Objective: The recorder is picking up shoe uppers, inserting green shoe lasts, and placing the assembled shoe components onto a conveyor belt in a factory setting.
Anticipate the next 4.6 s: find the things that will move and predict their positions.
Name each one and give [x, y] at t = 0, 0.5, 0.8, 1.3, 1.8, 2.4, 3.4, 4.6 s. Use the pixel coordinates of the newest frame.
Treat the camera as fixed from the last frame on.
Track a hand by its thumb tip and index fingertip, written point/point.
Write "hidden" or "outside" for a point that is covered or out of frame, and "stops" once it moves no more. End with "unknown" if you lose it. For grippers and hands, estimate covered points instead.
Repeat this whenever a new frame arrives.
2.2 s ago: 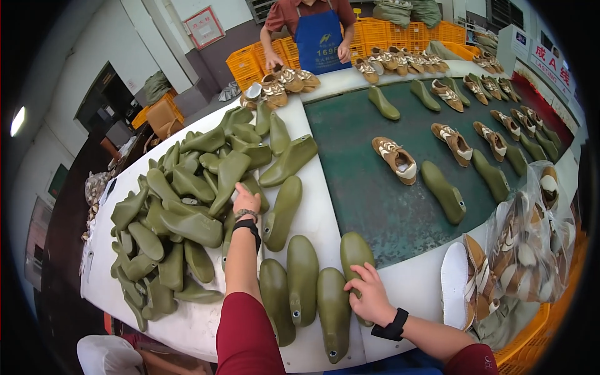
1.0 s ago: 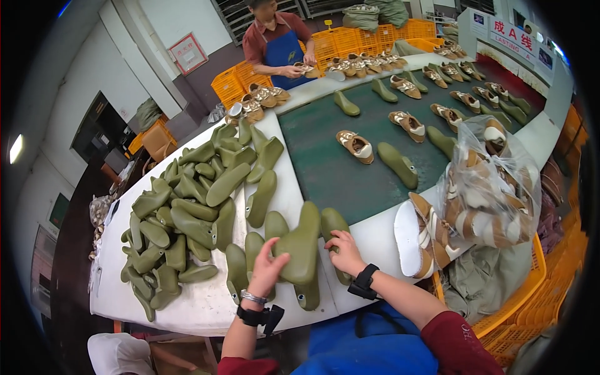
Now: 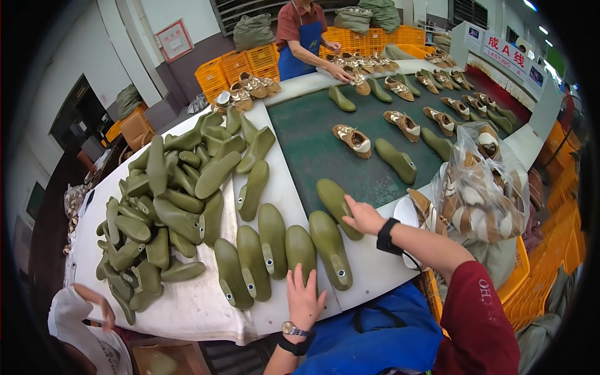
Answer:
green shoe last: [339, 208] [325, 193] [322, 190] [323, 190] [323, 190] [324, 189] [347, 178] [347, 178]
brown and white shoe upper: [427, 212] [427, 212] [427, 212] [427, 212] [424, 221] [424, 228] [397, 238] [396, 254]
left hand: [322, 292]/[313, 272] [322, 292]/[315, 274] [322, 292]/[313, 275] [318, 292]/[311, 275] [323, 283]/[318, 262] [333, 209]/[327, 191] [374, 256]/[374, 249] [378, 275]/[398, 257]
right hand: [345, 220]/[348, 198] [326, 200]/[330, 196] [327, 207]/[325, 187] [345, 230]/[334, 212] [430, 247]/[431, 232] [430, 258]/[441, 235] [404, 272]/[407, 259] [409, 263]/[415, 251]

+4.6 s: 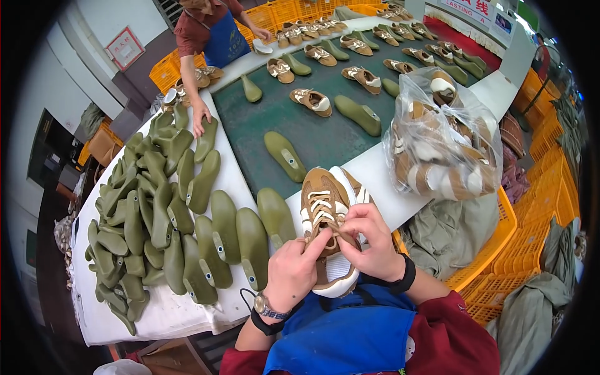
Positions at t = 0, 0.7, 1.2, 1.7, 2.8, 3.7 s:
green shoe last: [203, 181] [203, 181] [203, 181] [203, 181] [185, 173] [212, 174]
brown and white shoe upper: [327, 230] [320, 226] [240, 150] [254, 132] [250, 123] [250, 123]
brown and white shoe upper: [354, 190] [351, 199] [349, 205] [348, 205] [358, 202] [350, 198]
left hand: [310, 254]/[327, 233] [341, 279]/[333, 257] [245, 181]/[238, 176] [260, 155]/[253, 153] [187, 183]/[178, 186] [199, 182]/[187, 162]
right hand: [342, 239]/[342, 227] [356, 221]/[357, 215] [367, 249]/[365, 215] [368, 241]/[376, 210] [374, 233]/[382, 208] [364, 234]/[375, 206]

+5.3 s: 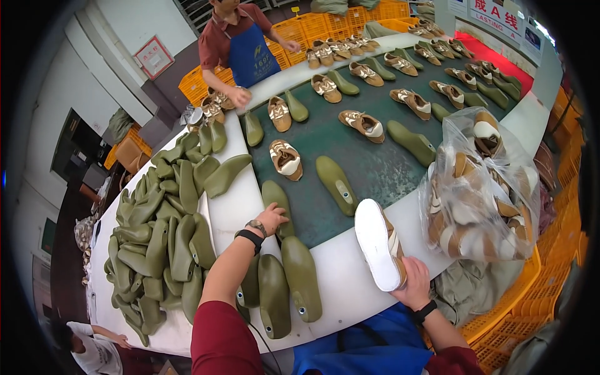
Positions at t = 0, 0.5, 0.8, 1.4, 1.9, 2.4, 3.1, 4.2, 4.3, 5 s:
green shoe last: [277, 206] [298, 198] stops
brown and white shoe upper: [380, 244] [375, 244] [380, 268] [350, 301] [346, 296] [276, 311] [259, 306] [326, 301] [325, 305] [325, 294]
left hand: [272, 225]/[287, 219] [295, 308]/[307, 286] [334, 344]/[343, 322] [341, 322]/[332, 291] [333, 324]/[316, 292] [295, 325]/[274, 301] [264, 318]/[251, 311] [297, 316]/[296, 302] [299, 316]/[300, 302] [312, 317]/[302, 303]
right hand: [390, 288]/[404, 258] [388, 283]/[399, 253] [380, 295]/[373, 279] [391, 345]/[377, 328] unknown

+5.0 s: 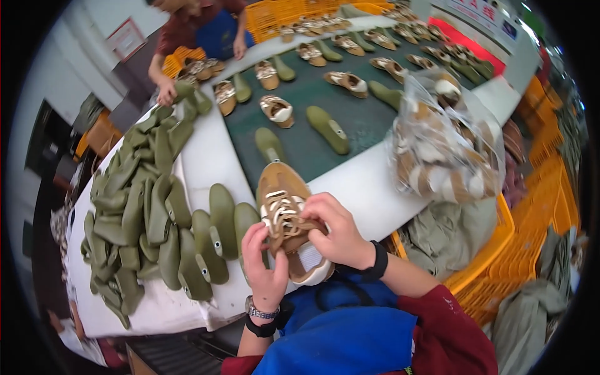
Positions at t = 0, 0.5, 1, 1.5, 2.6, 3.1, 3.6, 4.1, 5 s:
brown and white shoe upper: [290, 220] [288, 228] [293, 242] [297, 215] [301, 198] [320, 190] [314, 205] [234, 163] [251, 125]
left hand: [280, 249]/[269, 230] [295, 257]/[275, 227] [291, 267]/[285, 237] [287, 257]/[281, 241] [280, 251]/[274, 244] [287, 263]/[274, 236] [310, 268]/[301, 258] [229, 209]/[218, 196] [244, 147]/[239, 132]
right hand: [317, 227]/[306, 216] [310, 249]/[299, 236] [303, 253]/[292, 241] [285, 260]/[279, 244] [284, 257]/[280, 242] [304, 230]/[306, 209] [325, 233]/[324, 206] [375, 221]/[377, 208] [374, 224]/[375, 212]

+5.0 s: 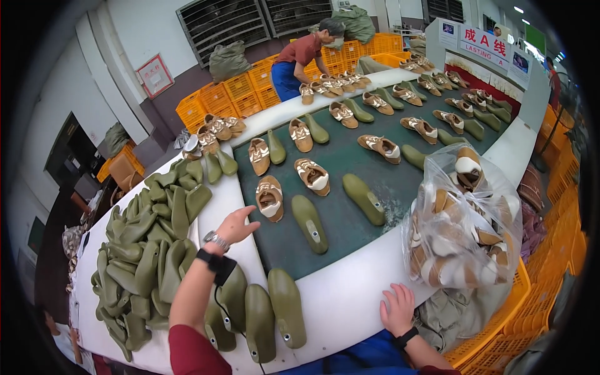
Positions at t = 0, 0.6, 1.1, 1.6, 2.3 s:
green shoe last: [286, 307] [286, 307] [286, 307] [286, 307] [304, 295]
green shoe last: [260, 322] [260, 322] [260, 322] [260, 322] [277, 296]
left hand: [259, 226]/[255, 209] [236, 347]/[221, 331] [251, 344]/[237, 330] [268, 342]/[245, 322] [301, 321]/[277, 298]
right hand: [384, 304]/[386, 294] [387, 315]/[381, 302] [526, 290]/[521, 288] unknown

